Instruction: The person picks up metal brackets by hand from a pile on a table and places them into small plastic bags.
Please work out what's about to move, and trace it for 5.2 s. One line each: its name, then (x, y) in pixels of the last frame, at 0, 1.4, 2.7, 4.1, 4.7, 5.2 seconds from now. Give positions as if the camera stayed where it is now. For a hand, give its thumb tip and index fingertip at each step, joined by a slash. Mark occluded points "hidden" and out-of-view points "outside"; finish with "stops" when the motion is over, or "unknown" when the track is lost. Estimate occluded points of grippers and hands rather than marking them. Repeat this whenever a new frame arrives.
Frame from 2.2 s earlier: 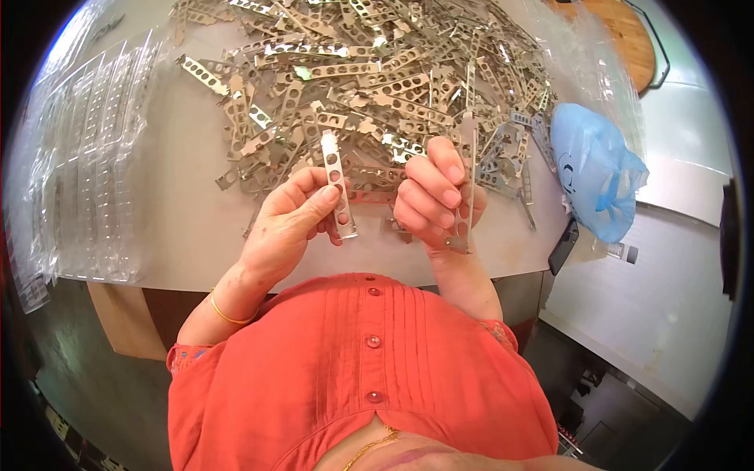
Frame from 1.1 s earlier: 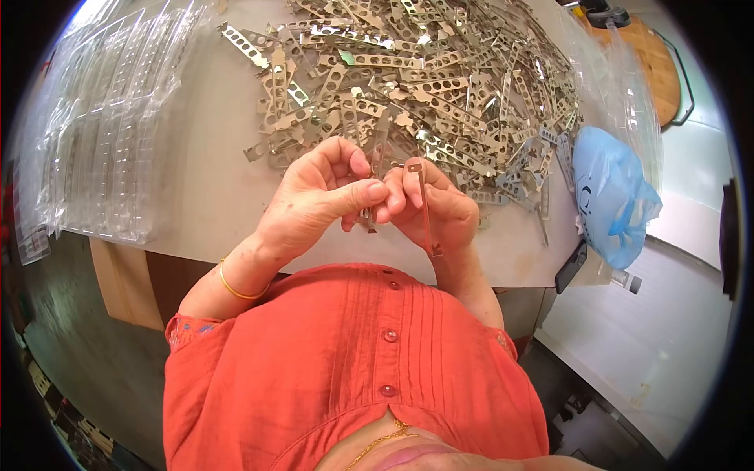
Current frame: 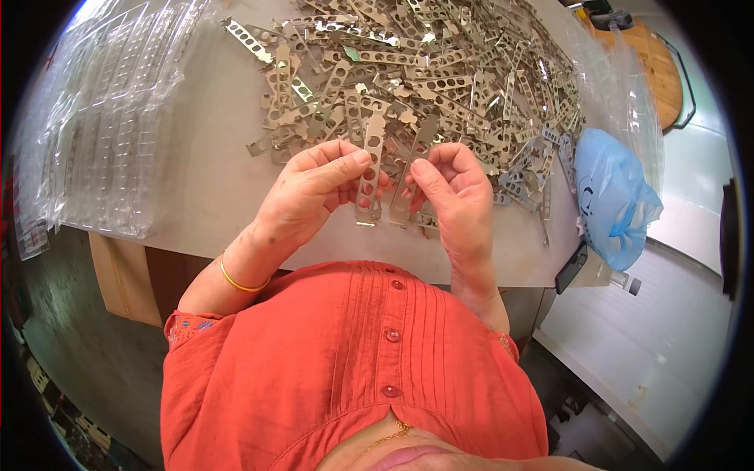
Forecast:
perforated metal bracket: (370, 168) (373, 176) (378, 181) (379, 188) stops
perforated metal bracket: (413, 168) (395, 178) (419, 177) (397, 191) stops
left hand: (361, 154)/(370, 161) (361, 159)/(372, 164) (372, 181)/(374, 159) (373, 180)/(373, 170) (374, 171)/(377, 175) (371, 170)/(375, 178)
right hand: (422, 162)/(427, 159) (401, 168)/(407, 167) (431, 163)/(428, 167) (401, 179)/(405, 177) stops

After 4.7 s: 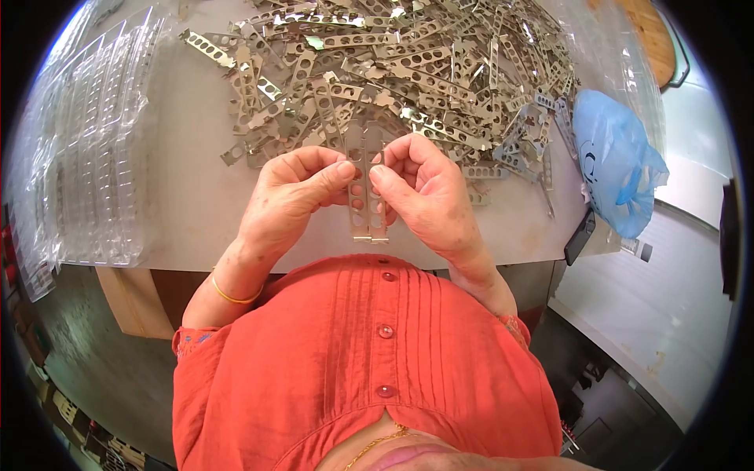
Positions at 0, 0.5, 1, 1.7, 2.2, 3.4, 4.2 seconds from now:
perforated metal bracket: (357, 183) (356, 184) (347, 176) (340, 162) (344, 183) (366, 181) (374, 172)
perforated metal bracket: (376, 184) (374, 185) (379, 172) (360, 173) (355, 178) (371, 178) (376, 174)
left hand: (348, 165)/(354, 168) (346, 164)/(352, 171) (345, 162)/(342, 169) (340, 161)/(340, 149) (343, 158)/(346, 157) (366, 191)/(368, 180) (364, 184)/(371, 192)
right hand: (378, 172)/(383, 169) (378, 173)/(382, 170) (389, 159)/(391, 157) (375, 156)/(374, 162) (366, 166)/(360, 168) (384, 178)/(388, 161) (394, 155)/(391, 127)

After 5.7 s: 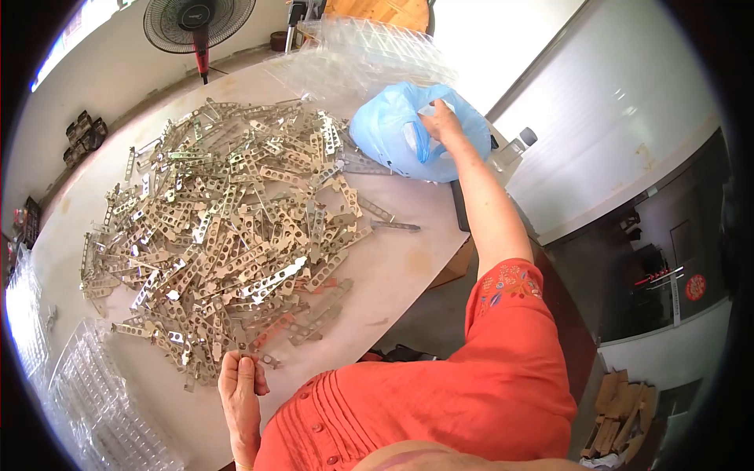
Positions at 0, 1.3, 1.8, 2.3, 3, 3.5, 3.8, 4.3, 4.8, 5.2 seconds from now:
perforated metal bracket: (247, 359) (226, 360) (200, 350) (191, 343) (224, 355) (210, 354) (213, 355) (206, 361) (232, 372) (241, 368)
perforated metal bracket: (247, 359) (226, 360) (200, 350) (191, 343) (224, 355) (210, 354) (213, 355) (206, 361) (232, 372) (241, 368)
small clear plastic bag: (434, 110) (270, 242) (238, 326) (236, 281) (228, 287) (237, 304) (239, 301) (251, 288) (247, 291) (239, 317)
left hand: (246, 357)/(256, 363) (223, 364)/(237, 361) (204, 355)/(214, 348) (194, 349)/(206, 343) (218, 353)/(229, 350) (210, 359)/(219, 351) (212, 361)/(222, 355) (204, 362)/(216, 356) (227, 370)/(238, 357) (238, 366)/(238, 346)
right hand: (416, 116)/(431, 107) (295, 241)/(286, 240) (257, 328)/(252, 327) (253, 297)/(248, 303) (239, 305)/(235, 304) (245, 309)/(246, 309) (245, 308)/(246, 308) (260, 261)/(256, 271) (254, 260)/(252, 272) (242, 303)/(245, 312)

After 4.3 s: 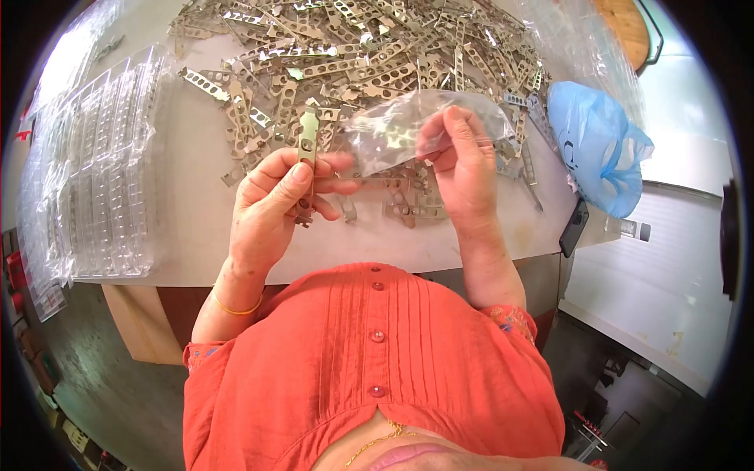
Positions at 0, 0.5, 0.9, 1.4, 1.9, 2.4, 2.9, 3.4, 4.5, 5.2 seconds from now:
perforated metal bracket: (306, 162) (327, 197) (338, 200) (346, 186) (357, 185) (358, 178) (357, 173) (357, 181) (369, 189) (386, 190)
perforated metal bracket: (306, 162) (327, 197) (338, 200) (346, 186) (357, 185) (358, 178) (357, 173) (357, 181) (369, 189) (386, 190)
small clear plastic bag: (422, 130) (422, 128) (392, 146) (416, 140) (406, 154) (378, 156) (365, 157) (362, 172) (368, 183) (375, 196)
left hand: (303, 162)/(325, 166) (326, 191)/(345, 185) (344, 196)/(352, 173) (349, 206)/(348, 182) (349, 211)/(354, 178) (349, 201)/(346, 174) (351, 197)/(345, 185) (343, 207)/(346, 171) (350, 218)/(357, 189) (353, 212)/(357, 196)
right hand: (458, 115)/(444, 118) (462, 109)/(449, 116) (411, 135)/(400, 146) (368, 175)/(371, 169) (346, 207)/(341, 200) (354, 197)/(348, 199) (365, 176)/(360, 163) (353, 208)/(341, 200) (370, 223)/(351, 160) (399, 189)/(396, 190)

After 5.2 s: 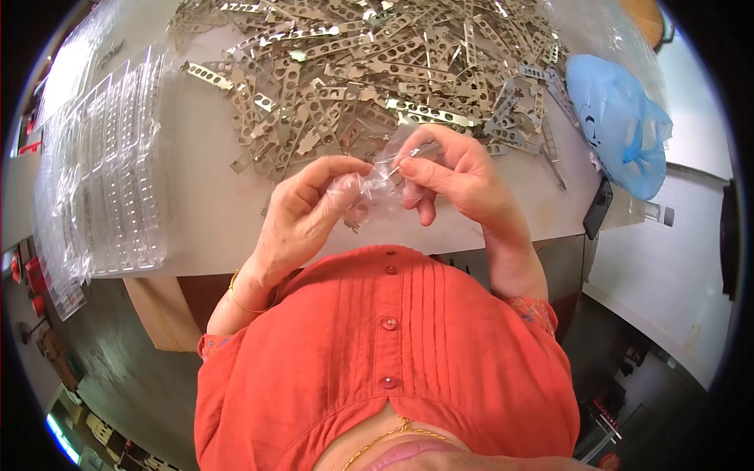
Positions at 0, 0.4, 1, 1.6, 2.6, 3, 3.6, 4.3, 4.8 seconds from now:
perforated metal bracket: (395, 168) (388, 164) (410, 143) (386, 182) (249, 159) (53, 237) (78, 225) hidden hidden
perforated metal bracket: (395, 168) (388, 164) (410, 143) (386, 182) (249, 159) (53, 237) (78, 225) hidden hidden
small clear plastic bag: (383, 174) (384, 168) (383, 160) (376, 183) (247, 147) (55, 238) (77, 226) hidden hidden
perforated metal bracket: (278, 186) (278, 186) (278, 186) (278, 186) (278, 186) (278, 186) (278, 186) (278, 186) (286, 168)
left hand: (360, 192)/(364, 175) (345, 181)/(347, 172) (327, 172)/(322, 164) (362, 204)/(365, 167) (236, 206)/(232, 194) (65, 256)/(64, 252) (92, 240)/(91, 239) (149, 217)/(145, 213) (288, 207)/(272, 188)
right hand: (407, 166)/(405, 168) (432, 149)/(419, 149) (440, 140)/(436, 141) (410, 182)/(404, 171) (377, 218)/(374, 207) (387, 206)/(386, 200) (375, 204)/(372, 200) (381, 202)/(379, 199) (390, 196)/(390, 195)

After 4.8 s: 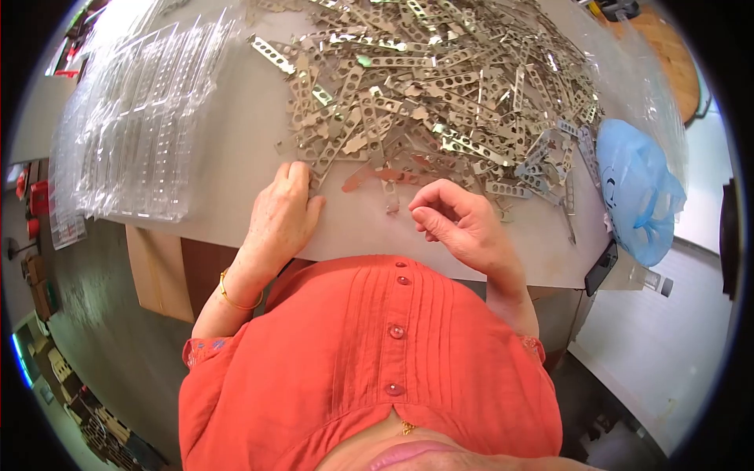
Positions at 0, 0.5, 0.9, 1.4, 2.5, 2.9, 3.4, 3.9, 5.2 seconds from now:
perforated metal bracket: (326, 162) (339, 172) (352, 168) (360, 171) stops
perforated metal bracket: hidden hidden hidden hidden (414, 78) (438, 150) (477, 128) (461, 133) (427, 141)
left hand: (319, 199)/(308, 177) (339, 207)/(322, 197) (359, 201)/(341, 200) (369, 181)/(345, 182) (418, 58)/(425, 55) (460, 131)/(461, 133) (422, 78)/(437, 100) (423, 114)/(430, 114) (408, 119)/(413, 112)
right hand: (420, 212)/(420, 211) (428, 203)/(426, 202) (424, 205)/(423, 204) (448, 195)/(446, 194) (457, 171)/(456, 147) (475, 155)/(477, 134) (517, 141)/(514, 143) (494, 153)/(498, 132) (426, 205)/(420, 201)

